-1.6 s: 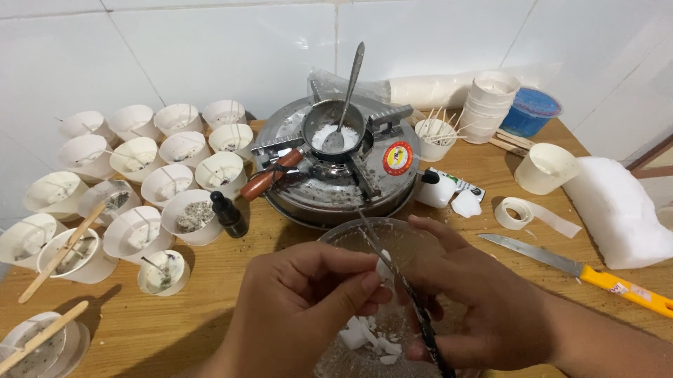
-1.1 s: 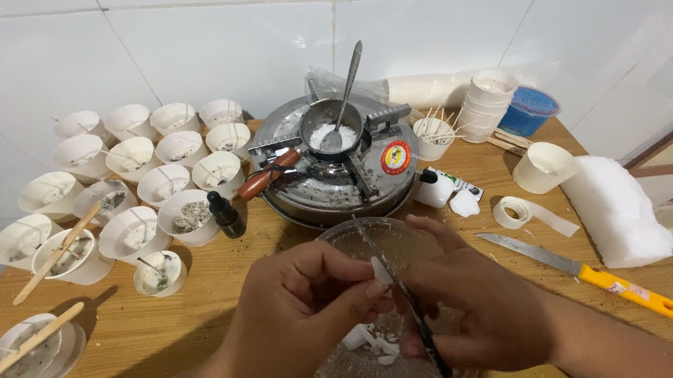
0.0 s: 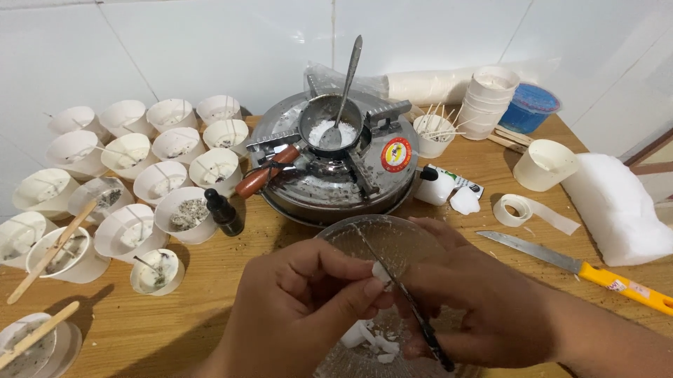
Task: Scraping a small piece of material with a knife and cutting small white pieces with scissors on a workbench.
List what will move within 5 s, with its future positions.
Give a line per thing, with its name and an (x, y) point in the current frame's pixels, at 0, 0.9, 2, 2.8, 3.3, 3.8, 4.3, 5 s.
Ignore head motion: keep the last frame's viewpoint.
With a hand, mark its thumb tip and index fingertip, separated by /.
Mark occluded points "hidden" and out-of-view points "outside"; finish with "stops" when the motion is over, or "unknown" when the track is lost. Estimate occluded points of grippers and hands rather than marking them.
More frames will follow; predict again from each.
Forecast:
small white wax piece: (381, 273) (373, 262) (371, 262) (368, 260) (369, 260) (367, 257) (373, 261) (367, 255)
left hand: (377, 290)/(369, 281) (371, 277)/(364, 274) (371, 277)/(361, 273) (369, 273)/(359, 270) (369, 275)/(359, 272) (368, 274)/(358, 271) (374, 279)/(360, 273) (370, 273)/(355, 270)
right hand: (403, 347)/(420, 330) (402, 349)/(421, 323) (403, 348)/(413, 320) (402, 348)/(416, 321) (401, 343)/(418, 321) (405, 349)/(414, 321) (400, 371)/(429, 320) (394, 325)/(417, 310)

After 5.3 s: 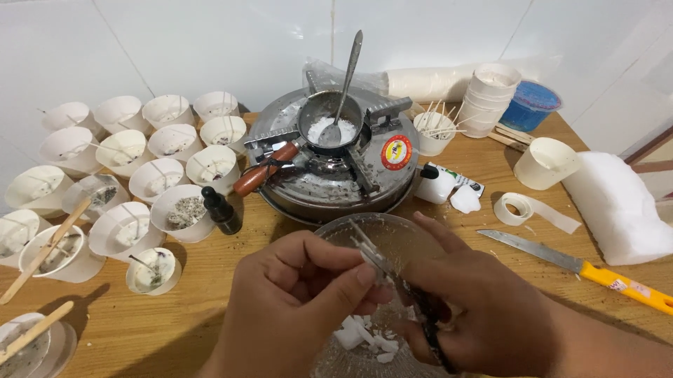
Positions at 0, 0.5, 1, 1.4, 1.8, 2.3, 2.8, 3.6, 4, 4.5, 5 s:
small white wax piece: (368, 257) (372, 256) (380, 266) stops
left hand: (370, 273)/(359, 267) (364, 270)/(369, 249) (372, 279)/(376, 264) (377, 282)/(383, 270) (376, 284)/(381, 269) (376, 285)/(379, 269) (376, 283)/(379, 268) (375, 280)/(376, 266) (376, 280)/(377, 269) (377, 284)/(375, 273) (377, 287)/(375, 274)
right hand: (399, 317)/(426, 312) (391, 319)/(419, 305) (400, 339)/(423, 322) (396, 333)/(422, 320) (400, 326)/(424, 321) (397, 325)/(427, 320) (398, 334)/(424, 321) (396, 326)/(431, 320) (397, 339)/(423, 323) (395, 335)/(427, 323) (397, 333)/(427, 322)

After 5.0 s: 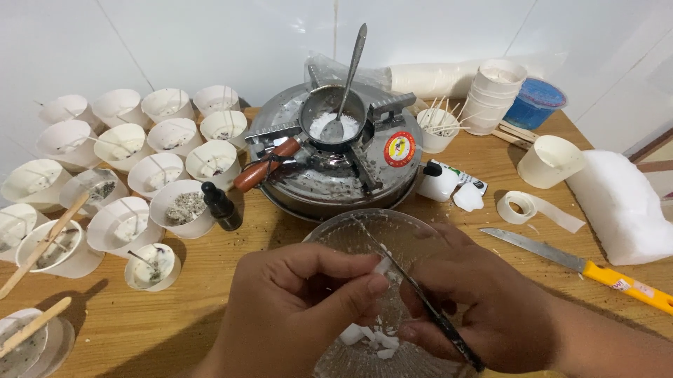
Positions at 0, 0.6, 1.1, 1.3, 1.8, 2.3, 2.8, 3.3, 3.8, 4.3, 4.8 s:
right hand: (401, 332)/(431, 321) (408, 346)/(431, 324) (407, 349)/(427, 325) (403, 340)/(433, 323) (416, 357)/(429, 325) (411, 353)/(430, 322) (401, 337)/(436, 321) (409, 315)/(440, 318) (402, 319)/(436, 321) stops

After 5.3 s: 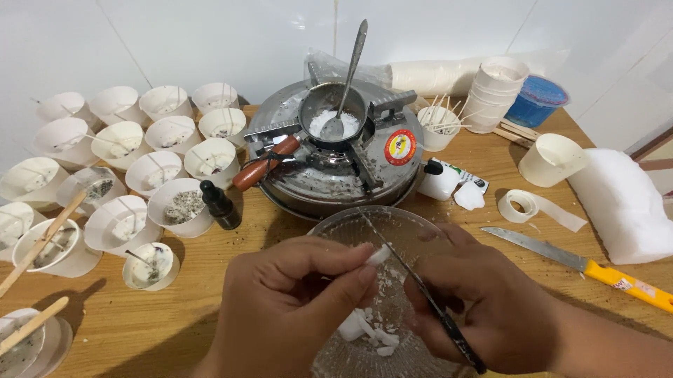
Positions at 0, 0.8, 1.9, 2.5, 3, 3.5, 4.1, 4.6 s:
left hand: (371, 274)/(373, 259) (372, 274)/(371, 270) (373, 280)/(373, 274) stops
right hand: (405, 312)/(438, 317) (408, 308)/(437, 313) (402, 319)/(434, 320) (404, 317)/(436, 319) (402, 316)/(438, 317) (401, 316)/(436, 319) (403, 325)/(434, 323) (404, 328)/(434, 324)

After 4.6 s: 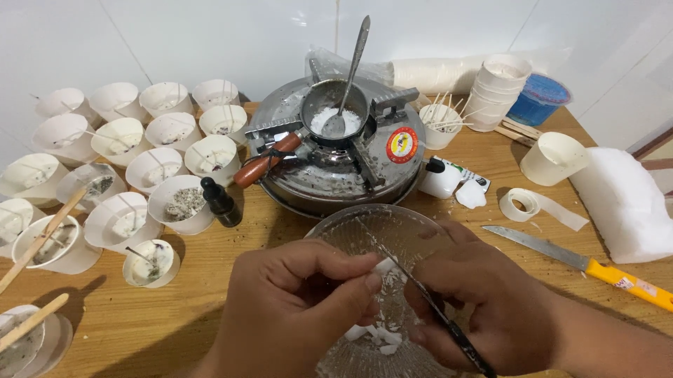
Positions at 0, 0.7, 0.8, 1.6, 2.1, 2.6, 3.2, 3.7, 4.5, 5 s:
right hand: (406, 327)/(436, 322) (404, 320)/(437, 319) (405, 329)/(438, 321) (404, 326)/(434, 322) (403, 338)/(436, 323) (404, 316)/(439, 318) (407, 312)/(437, 318) (404, 322)/(439, 321) (405, 330)/(433, 323) (407, 337)/(430, 324)

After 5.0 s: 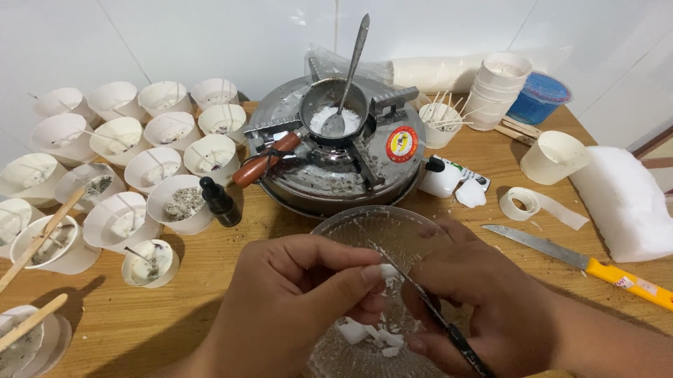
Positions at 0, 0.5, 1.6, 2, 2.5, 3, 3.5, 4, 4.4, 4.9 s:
left hand: (377, 274)/(379, 265) (379, 279)/(383, 263) (379, 282)/(382, 270) (378, 282)/(380, 271) (381, 288)/(376, 276) stops
right hand: (408, 337)/(431, 324) (405, 335)/(431, 321) (404, 342)/(432, 324) (404, 339)/(435, 326) (402, 326)/(434, 323) (401, 342)/(435, 326) (404, 347)/(440, 331) (405, 350)/(443, 333) (407, 347)/(444, 334) (407, 353)/(442, 334)

